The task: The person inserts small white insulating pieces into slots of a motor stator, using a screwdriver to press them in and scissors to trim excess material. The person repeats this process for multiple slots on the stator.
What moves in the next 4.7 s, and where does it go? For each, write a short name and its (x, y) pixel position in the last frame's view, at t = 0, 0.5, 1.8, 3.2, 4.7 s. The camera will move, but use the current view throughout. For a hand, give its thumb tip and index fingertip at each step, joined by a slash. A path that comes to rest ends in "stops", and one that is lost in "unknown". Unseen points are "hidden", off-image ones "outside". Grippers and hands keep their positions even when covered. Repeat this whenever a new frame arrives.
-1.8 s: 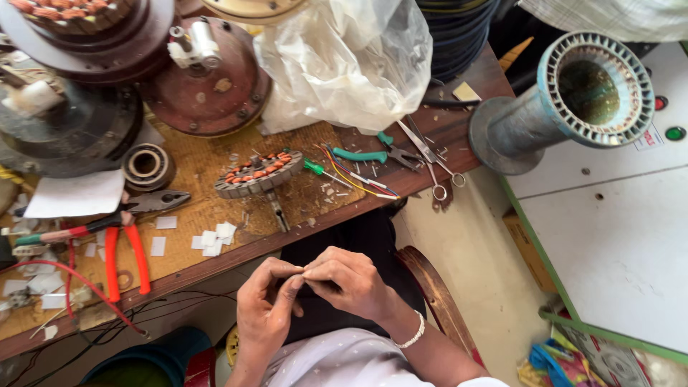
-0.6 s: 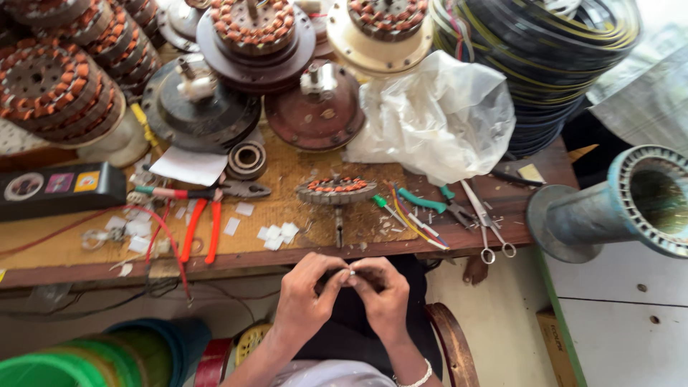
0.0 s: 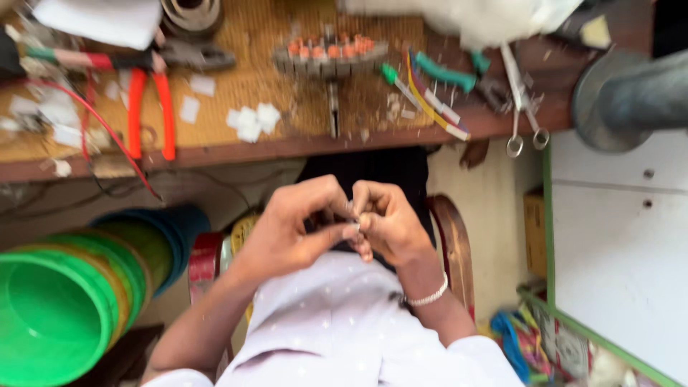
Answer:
small white insulating piece: (356, 225) (373, 178) (353, 53) (347, 57) (336, 76)
left hand: (349, 229)/(343, 221) (346, 177)/(337, 157) (336, 67)/(332, 27) (342, 74)/(335, 46) (335, 92)/(331, 53)
right hand: (368, 219)/(364, 219) (380, 179)/(386, 171) (361, 57)/(359, 49) (362, 64)/(351, 56) (359, 83)/(344, 69)

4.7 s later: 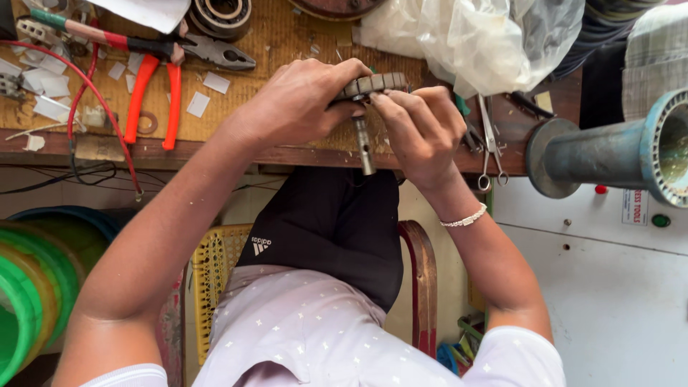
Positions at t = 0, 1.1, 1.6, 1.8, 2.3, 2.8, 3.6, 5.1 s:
motor stator with copper windings and shaft: (371, 86) (357, 103) (356, 101) (356, 97) (358, 100) (357, 96) (372, 87) (368, 86)
green-handled screwdriver: hidden (378, 75) (378, 75) (378, 75) (378, 75) (378, 75) (378, 75) (450, 76)
left hand: (359, 112)/(363, 76) (363, 124)/(351, 83) (363, 121)/(347, 84) (363, 115)/(347, 81) (360, 119)/(351, 82) (361, 113)/(346, 83) (367, 113)/(359, 83) (366, 121)/(368, 87)
right hand: (384, 108)/(378, 94) (353, 120)/(372, 80) (353, 114)/(372, 76) (355, 108)/(370, 74) (358, 110)/(383, 69) (361, 106)/(372, 85) (509, 135)/(507, 132) (435, 95)/(459, 92)

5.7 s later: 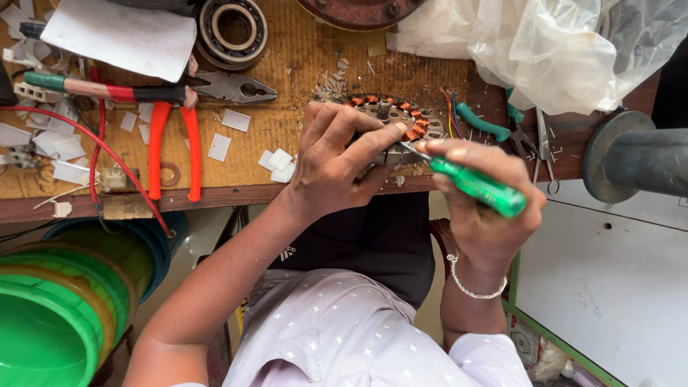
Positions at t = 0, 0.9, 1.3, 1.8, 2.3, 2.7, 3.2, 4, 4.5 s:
motor stator with copper windings and shaft: (391, 125) (387, 144) (383, 151) (381, 154) (394, 168) (396, 173) (375, 161) (375, 167) (359, 161)
green-handled screwdriver: (464, 178) (500, 186) (484, 178) (487, 232) (459, 239) (461, 233) (456, 235) (422, 240) (458, 203)
left hand: (392, 164)/(401, 130) (379, 167)/(375, 139) (376, 169)/(367, 140) (375, 171)/(369, 141) (373, 180)/(400, 148) (374, 183)/(410, 154) (358, 162)/(387, 144) (350, 162)/(380, 153) (351, 182)/(356, 149)
right hand: (430, 168)/(454, 151) (480, 181)/(505, 152) (456, 174)/(479, 137) (465, 224)/(483, 205) (437, 227)/(453, 214) (437, 222)/(451, 211) (437, 225)/(456, 209) (405, 233)/(424, 220) (436, 205)/(457, 183)

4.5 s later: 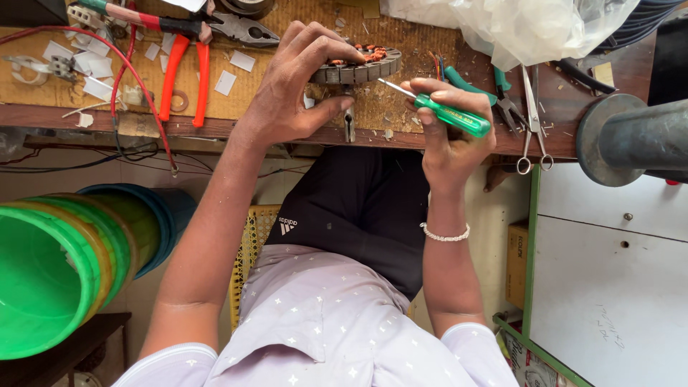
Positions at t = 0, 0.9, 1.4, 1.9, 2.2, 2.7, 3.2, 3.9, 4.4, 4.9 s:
motor stator with copper windings and shaft: (357, 66) (359, 71) (352, 75) (370, 88) (374, 60) (358, 131) stops
green-handled screwdriver: (442, 111) (445, 66) (385, 37) (385, 37) (385, 37) (385, 37) (385, 37) (385, 37) hidden hidden
steel scissors: (533, 119) (533, 119) (533, 119) (533, 119) (533, 119) (531, 130) (535, 130) (555, 132) (407, 216) (378, 226)
small white insulating piece: (267, 102) (267, 102) (267, 102) (267, 102) (267, 102) (267, 102) (263, 149) (354, 195) (383, 187) (377, 189)
left hand: (352, 105)/(356, 60) (345, 92)/(350, 62) (341, 92)/(355, 45) (358, 96)/(360, 61) (386, 99)/(368, 36) (282, 162)/(253, 109) (252, 153)/(257, 140) (348, 199)/(353, 188) (374, 186)/(382, 177) (376, 183)/(376, 179)
right hand: (422, 108)/(441, 94) (432, 69)/(432, 47) (371, 102)/(364, 40) (376, 100)/(366, 41) (413, 97)/(431, 36) (525, 166)/(528, 154) (519, 160)/(534, 159) (519, 171)/(548, 152) (376, 268)/(377, 234) (367, 283)/(354, 246)

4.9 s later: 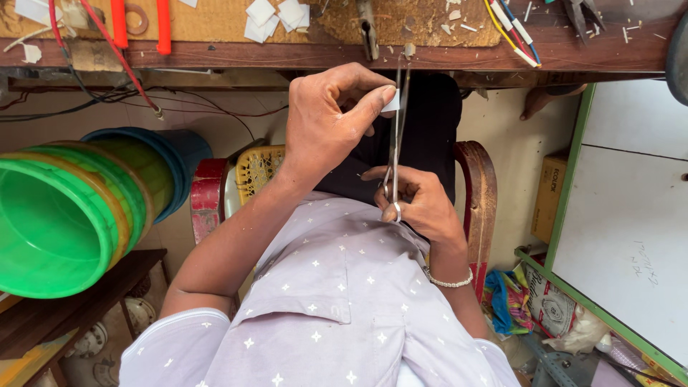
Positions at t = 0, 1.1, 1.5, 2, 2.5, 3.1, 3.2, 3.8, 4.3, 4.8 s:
steel scissors: (394, 154) (398, 155) (395, 149) (537, 125) (519, 114) (415, 148) (414, 149) (427, 157) outside outside
small white insulating piece: (390, 100) (396, 104) (390, 101) (398, 104) (425, 124) (414, 98) (413, 99) (404, 85) (376, 82) (381, 78)
left hand: (389, 89)/(389, 86) (394, 92)/(393, 91) (389, 86)/(393, 87) (389, 100)/(393, 100) (414, 126)/(424, 105) (409, 90)/(412, 85) (407, 92)/(410, 87) (400, 77)/(403, 75) (367, 89)/(368, 77) (375, 80)/(371, 74)
right hand: (380, 217)/(367, 179) (384, 216)/(370, 176) (377, 210)/(373, 184) (442, 147)/(462, 104) (433, 129)/(456, 107) (403, 218)/(386, 178) (403, 218)/(385, 179) (397, 204)/(392, 184) (526, 36)/(565, 2) outside

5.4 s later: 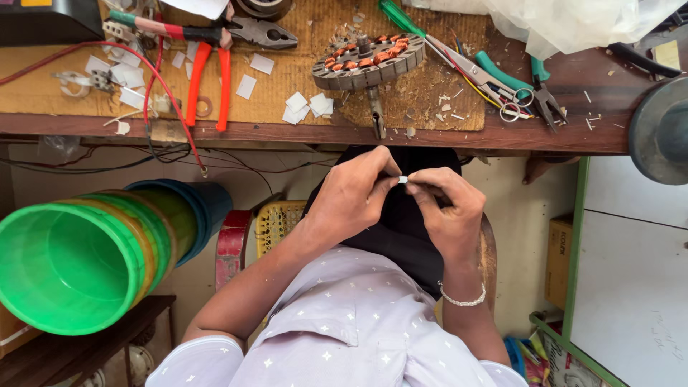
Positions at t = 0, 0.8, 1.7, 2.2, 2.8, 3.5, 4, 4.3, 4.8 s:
motor stator with copper windings and shaft: (368, 62) (368, 62) (368, 62) (368, 62) (368, 62) (368, 62) (368, 62) (386, 58) (394, 52)
small white insulating piece: (403, 180) (402, 180) (406, 173) (389, 191) (376, 184) (377, 188) (438, 184) (477, 181) (470, 172)
left hand: (394, 180)/(392, 172) (394, 180)/(398, 176) (402, 181)/(403, 169) (385, 197)/(380, 186) (371, 185)/(367, 185) (376, 198)/(374, 182) (395, 201)/(387, 193) (380, 105)/(369, 71) (386, 61)/outside
right hand: (411, 182)/(416, 175) (398, 179)/(411, 180) (416, 175)/(426, 158) (388, 185)/(396, 181) (381, 187)/(387, 180) (385, 188)/(388, 182) (402, 194)/(400, 195) (481, 192)/(479, 186) (475, 170)/(483, 161)

